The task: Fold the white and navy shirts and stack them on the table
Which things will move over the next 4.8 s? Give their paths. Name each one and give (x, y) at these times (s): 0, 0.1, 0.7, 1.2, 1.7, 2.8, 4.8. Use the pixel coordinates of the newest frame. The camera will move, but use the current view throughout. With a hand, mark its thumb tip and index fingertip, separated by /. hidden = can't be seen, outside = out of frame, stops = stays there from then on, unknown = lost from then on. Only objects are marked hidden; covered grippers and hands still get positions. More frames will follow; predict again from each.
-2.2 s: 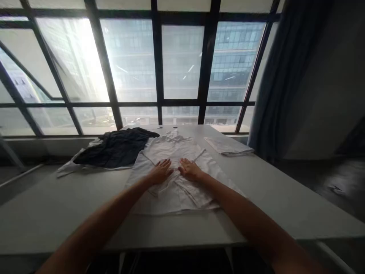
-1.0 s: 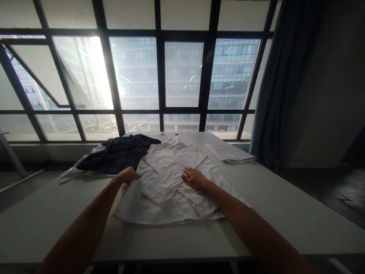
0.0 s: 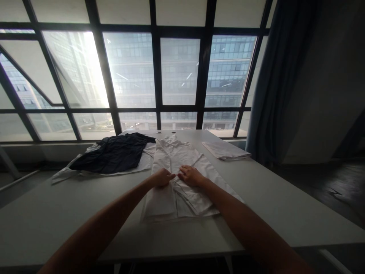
left hand: (174, 173)/(170, 182) (174, 174)/(169, 180) (172, 195)/(171, 180) (160, 155)/(161, 154) (165, 150)/(164, 148) (170, 154)/(165, 151) (180, 182)/(177, 173)
right hand: (178, 174)/(178, 169) (178, 173)/(178, 169) (175, 172)/(174, 167) (164, 175)/(162, 170) (166, 177)/(162, 167) (166, 177)/(163, 166) unknown

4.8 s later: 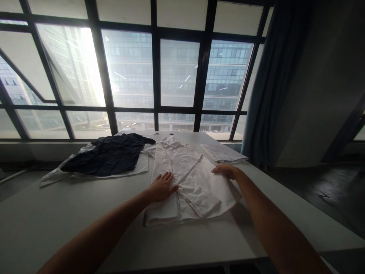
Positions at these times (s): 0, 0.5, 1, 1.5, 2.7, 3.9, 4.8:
white button-up shirt: (182, 181) (175, 178) (176, 179) (176, 178) (177, 187) (177, 180) (175, 179)
left hand: (178, 186)/(175, 176) (178, 186)/(175, 176) (184, 198)/(186, 188) (185, 206)/(189, 194) (178, 171)/(180, 167) (171, 159)/(171, 155) (164, 145)/(165, 145)

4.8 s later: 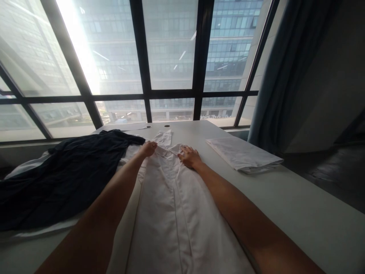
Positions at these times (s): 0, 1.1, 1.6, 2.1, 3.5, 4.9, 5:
white button-up shirt: (175, 196) (174, 199) (174, 199) (174, 198) (174, 212) (176, 251) (176, 252)
left hand: (156, 147)/(157, 145) (161, 154)/(159, 149) (163, 159)/(158, 153) (158, 157)/(153, 151) (170, 237)/(169, 211) outside outside
right hand: (178, 154)/(181, 148) (179, 156)/(180, 150) (180, 154)/(180, 150) (175, 176)/(177, 165) (185, 254)/(179, 218) outside outside

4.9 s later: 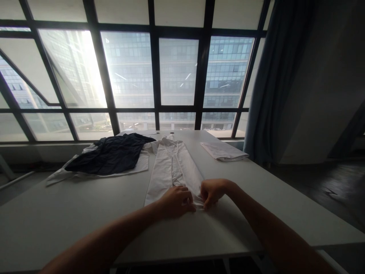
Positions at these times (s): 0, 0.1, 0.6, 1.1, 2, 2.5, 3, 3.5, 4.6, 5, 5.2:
left hand: (195, 208)/(192, 205) (193, 205)/(190, 204) (187, 200)/(182, 202) (192, 211)/(190, 206) (182, 190)/(179, 183) (175, 188)/(174, 184) (173, 184)/(173, 180) (173, 173)/(172, 172) (195, 207)/(203, 201) (191, 210)/(200, 207) (170, 191)/(173, 188)
right hand: (204, 212)/(209, 204) (199, 204)/(205, 199) (193, 194)/(196, 190) (195, 208)/(192, 199) (189, 192)/(197, 188) (193, 182)/(201, 184) (193, 180)/(200, 183) (190, 184)/(202, 184) (192, 181)/(200, 182) (188, 189)/(194, 190) (188, 197)/(188, 201)

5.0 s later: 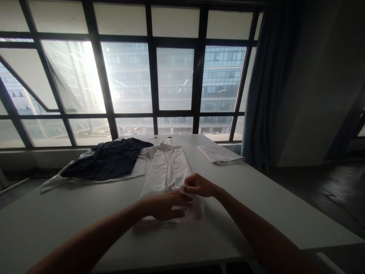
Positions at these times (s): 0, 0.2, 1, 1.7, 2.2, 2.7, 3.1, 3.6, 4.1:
white button-up shirt: (171, 181) (170, 181) (173, 178) (174, 181) (175, 181) (176, 169) (173, 156) (172, 171) (172, 170)
left hand: (185, 214)/(194, 211) (165, 196)/(169, 192) (172, 191)/(175, 184) (162, 186)/(167, 180) (153, 198)/(159, 189) (150, 172)/(147, 179) (153, 143)/(153, 150) (159, 156)/(157, 157) (157, 160)/(151, 158)
right hand: (182, 192)/(189, 194) (182, 201)/(183, 205) (178, 195)/(175, 181) (184, 184)/(179, 178) (199, 197)/(193, 189) (206, 169)/(202, 171) (187, 138)/(186, 143) (187, 161)/(188, 158) (190, 158)/(193, 161)

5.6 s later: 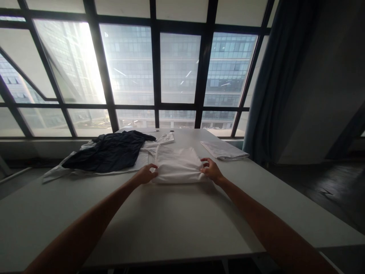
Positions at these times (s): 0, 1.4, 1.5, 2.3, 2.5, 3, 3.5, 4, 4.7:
white button-up shirt: (178, 166) (178, 165) (178, 168) (178, 168) (178, 167) (175, 168) (176, 167) (177, 166) (178, 183)
right hand: (201, 172)/(199, 163) (193, 149)/(194, 145) (194, 152)/(195, 146) (191, 148)/(193, 145) (192, 147)/(194, 143) (177, 154)/(180, 150) (182, 153)/(186, 149) (178, 170)/(182, 163) (182, 173)/(184, 166)

